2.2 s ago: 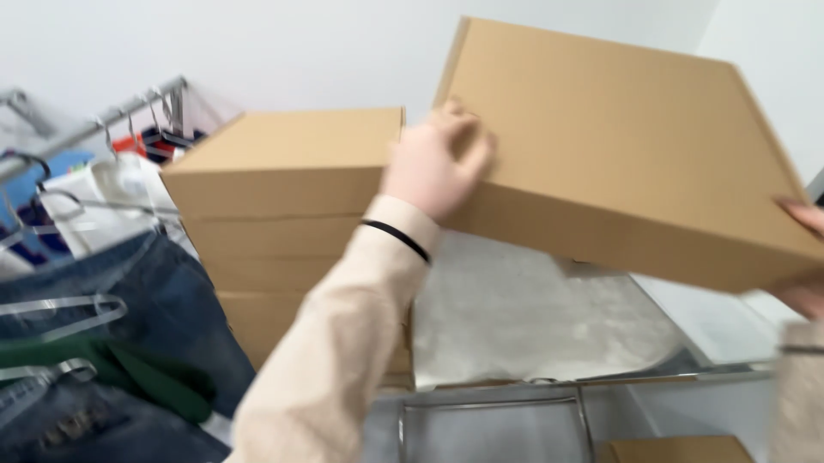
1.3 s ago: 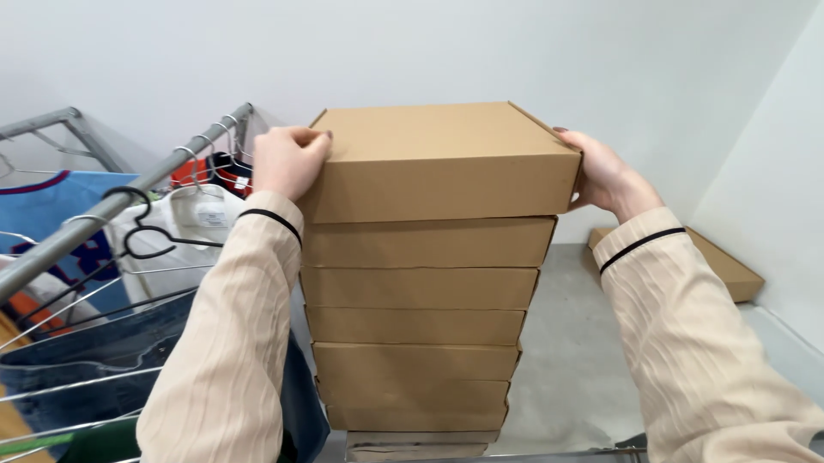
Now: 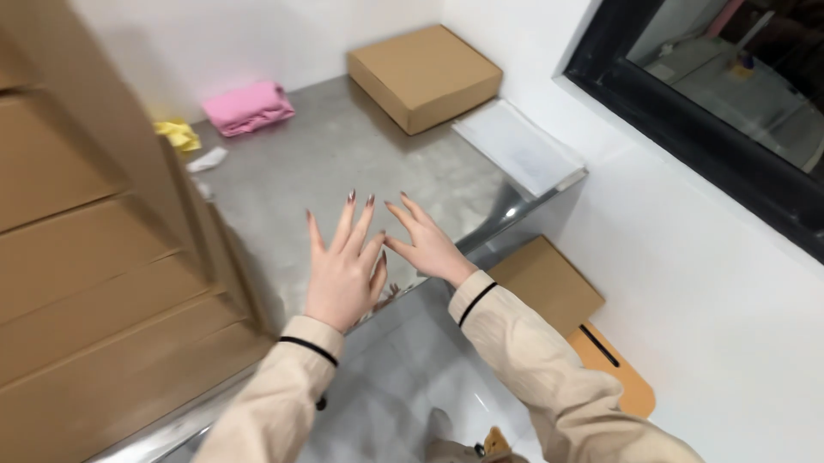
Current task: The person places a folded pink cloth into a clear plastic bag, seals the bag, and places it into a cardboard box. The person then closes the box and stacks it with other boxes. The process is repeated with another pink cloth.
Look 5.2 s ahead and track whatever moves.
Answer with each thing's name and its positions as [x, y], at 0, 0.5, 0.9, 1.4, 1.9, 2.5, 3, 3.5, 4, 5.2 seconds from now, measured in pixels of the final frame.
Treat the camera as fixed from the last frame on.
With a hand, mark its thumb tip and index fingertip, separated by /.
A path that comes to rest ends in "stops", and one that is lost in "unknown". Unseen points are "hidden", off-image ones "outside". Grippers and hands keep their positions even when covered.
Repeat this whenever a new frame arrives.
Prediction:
clear plastic bag: [519, 145] [519, 145] [519, 145] [513, 137] [490, 133] [490, 159] [491, 157] [490, 161] [489, 161] [454, 173]
left hand: [380, 252]/[383, 231] [418, 245]/[400, 227] [411, 204]/[392, 186] [410, 187]/[391, 171] [411, 186]/[392, 170] [411, 186]/[392, 170] [411, 186]/[392, 169] [411, 185]/[393, 170] [410, 185]/[393, 169] [401, 183]/[399, 200]
right hand: [383, 238]/[387, 203] [486, 204]/[492, 188] [495, 164]/[504, 153] [504, 158]/[503, 158] [480, 151]/[480, 137] [523, 166]/[540, 162] [525, 166]/[536, 164] [527, 170]/[534, 165] [526, 170]/[535, 166] [512, 145]/[524, 140]

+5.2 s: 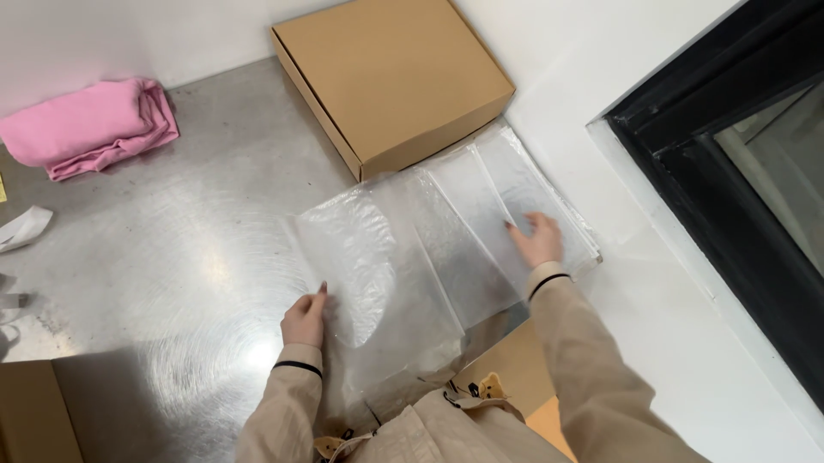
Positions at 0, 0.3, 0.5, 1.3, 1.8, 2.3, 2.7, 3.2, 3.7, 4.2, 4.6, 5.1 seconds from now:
folded pink cloth: [90, 126] [90, 126] [90, 126] [90, 126] [90, 126] [90, 126] [90, 126] [90, 126] [90, 126] [90, 126] [99, 121] [146, 173]
clear plastic bag: [412, 273] [410, 275] [411, 273] [454, 195] [423, 246] [422, 250] [420, 251] [422, 253] [427, 254] [390, 237] [376, 202] [378, 212]
left hand: [329, 289]/[328, 300] [323, 305]/[325, 314] [326, 305]/[326, 314] [346, 258]/[364, 267] [342, 291]/[352, 288] [347, 295]/[351, 288] [349, 298]/[353, 289] [357, 306]/[355, 291] [346, 299]/[347, 303] [205, 211]/[186, 210] [101, 124]/[85, 97] [165, 167]/[155, 161]
right hand: [504, 230]/[522, 219] [505, 240]/[525, 238] [508, 242]/[517, 245] [430, 227]/[436, 234] [364, 304]/[368, 300] [364, 305]/[365, 300] [363, 308]/[364, 300] [363, 309]/[367, 300] [367, 272]/[371, 277] [337, 256]/[361, 268] [345, 257]/[354, 265] [333, 254]/[350, 262]

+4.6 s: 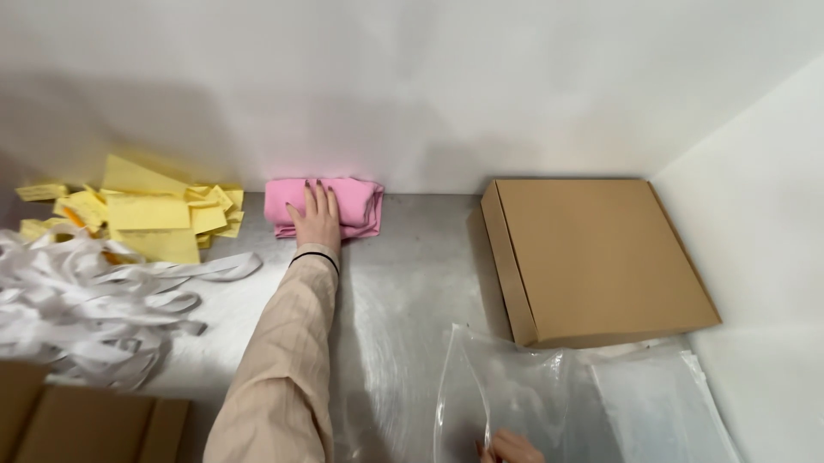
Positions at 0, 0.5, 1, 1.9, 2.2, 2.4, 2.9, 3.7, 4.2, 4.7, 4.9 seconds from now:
folded pink cloth: [324, 207] [334, 260] outside outside outside outside outside outside [554, 462] outside outside
clear plastic bag: [547, 405] [551, 423] outside outside outside outside outside outside outside outside outside
left hand: [327, 213]/[328, 189] [354, 265]/[347, 255] outside/[351, 427] outside outside outside outside [547, 448]/[512, 431] [569, 462]/[521, 430] outside/[538, 432] outside/[565, 448]
right hand: [489, 449]/outside [482, 443]/outside outside outside outside outside outside outside outside [528, 453]/outside outside

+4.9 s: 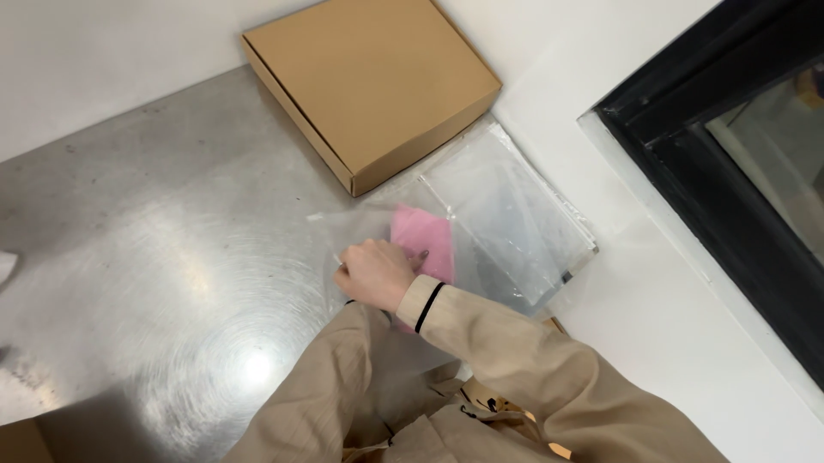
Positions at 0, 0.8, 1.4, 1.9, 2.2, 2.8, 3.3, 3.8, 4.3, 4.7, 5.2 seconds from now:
folded pink cloth: [422, 257] [464, 230] [476, 213] [487, 208] [487, 208] [487, 208] [449, 228] [384, 263] [382, 270] stops
clear plastic bag: [431, 264] [429, 248] [440, 236] [448, 244] [435, 266] [427, 279] [394, 288] [321, 332] [322, 329] [340, 293] [382, 278]
left hand: [428, 244]/[395, 249] [461, 213]/[439, 224] [473, 203]/[455, 207] [457, 226]/[452, 230] [327, 306]/[335, 311] [334, 289]/[324, 298] [275, 314]/[275, 315] [213, 415]/[213, 425] [233, 446]/[234, 460] [384, 327]/[378, 330] [465, 311]/[445, 292]
right hand: [345, 271]/[360, 282] [383, 362]/[412, 345] [415, 371]/[429, 374] [421, 360]/[436, 363] [394, 370]/[412, 377] [387, 283]/[378, 280] [394, 271]/[387, 263] [332, 329]/[322, 293] [316, 368]/[302, 326] [383, 278]/[364, 285] [447, 253]/[450, 256]

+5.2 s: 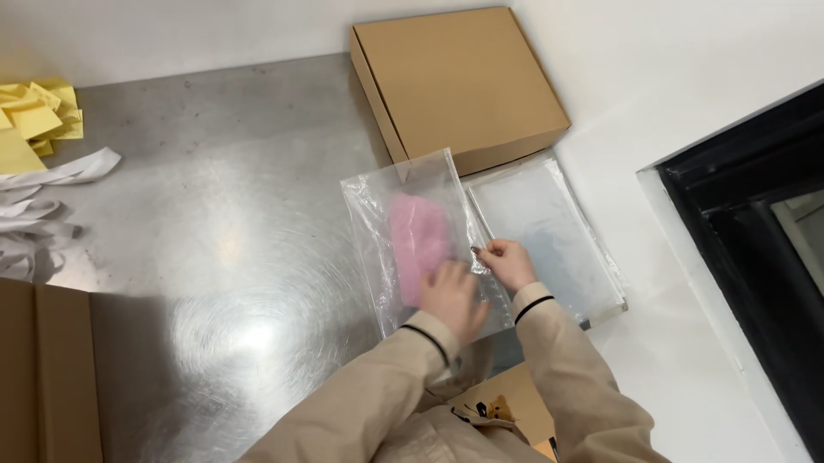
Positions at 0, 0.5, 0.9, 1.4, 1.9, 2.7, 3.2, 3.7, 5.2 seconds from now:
brown cardboard box with hinged lid: [457, 87] [457, 87] [457, 87] [457, 87] [457, 87] [460, 84] [374, 124] [263, 185] [313, 197]
folded pink cloth: [420, 247] [422, 247] [429, 256] [544, 252] stops
clear plastic bag: [415, 257] [415, 254] [423, 262] [541, 257] stops
left hand: [485, 303]/[471, 281] [403, 288]/[364, 258] [417, 291]/[381, 260] [525, 303]/[501, 263] [418, 175]/[404, 183] [400, 135]/[397, 156] [283, 188]/[285, 203] [149, 286]/[144, 307] [219, 296]/[230, 344]
right hand: [479, 254]/[481, 258] [453, 248]/[453, 250] [464, 264]/[462, 256] [585, 262]/[584, 253] [593, 231]/[611, 218] [544, 193]/[547, 179] [533, 197]/[538, 176] [414, 209]/[423, 207] [446, 217]/[454, 242]

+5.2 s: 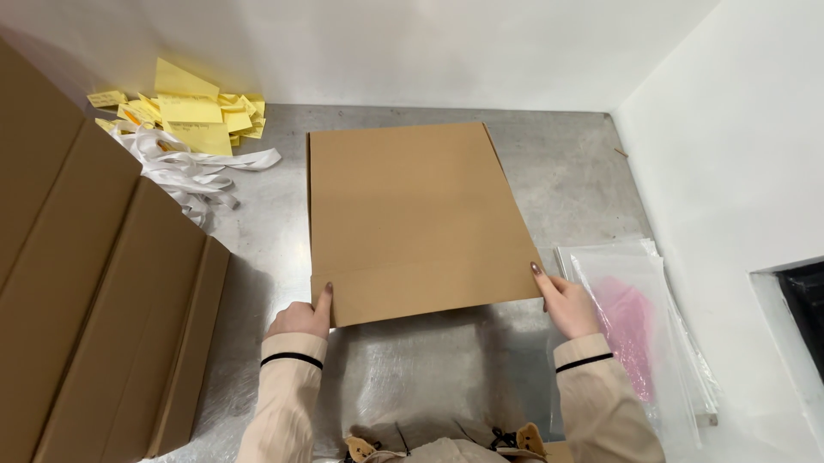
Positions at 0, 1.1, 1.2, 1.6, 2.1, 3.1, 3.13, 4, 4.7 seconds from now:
brown cardboard box with hinged lid: [412, 225] [422, 176] [425, 173] [429, 141] [418, 149] stops
folded pink cloth: [624, 334] hidden hidden hidden hidden [619, 339] [618, 341] [630, 307] [413, 183]
clear plastic bag: [624, 341] hidden hidden hidden hidden [615, 336] [615, 337] [621, 305] [414, 185]
left hand: [330, 283]/[322, 327] [292, 68]/[289, 52] [297, 45]/[292, 23] [350, 4]/outside [355, 60]/[310, 35] [613, 350]/[577, 351] [614, 351]/[575, 352] [612, 320]/[594, 320] [432, 203]/[424, 212]
right hand: [532, 270]/[533, 297] [571, 76]/[578, 53] [579, 59]/[587, 33] [546, 35]/outside [543, 89]/[575, 72] [665, 344]/[680, 351] [665, 343]/[679, 351] [659, 289]/[650, 275] [418, 166]/[414, 148]

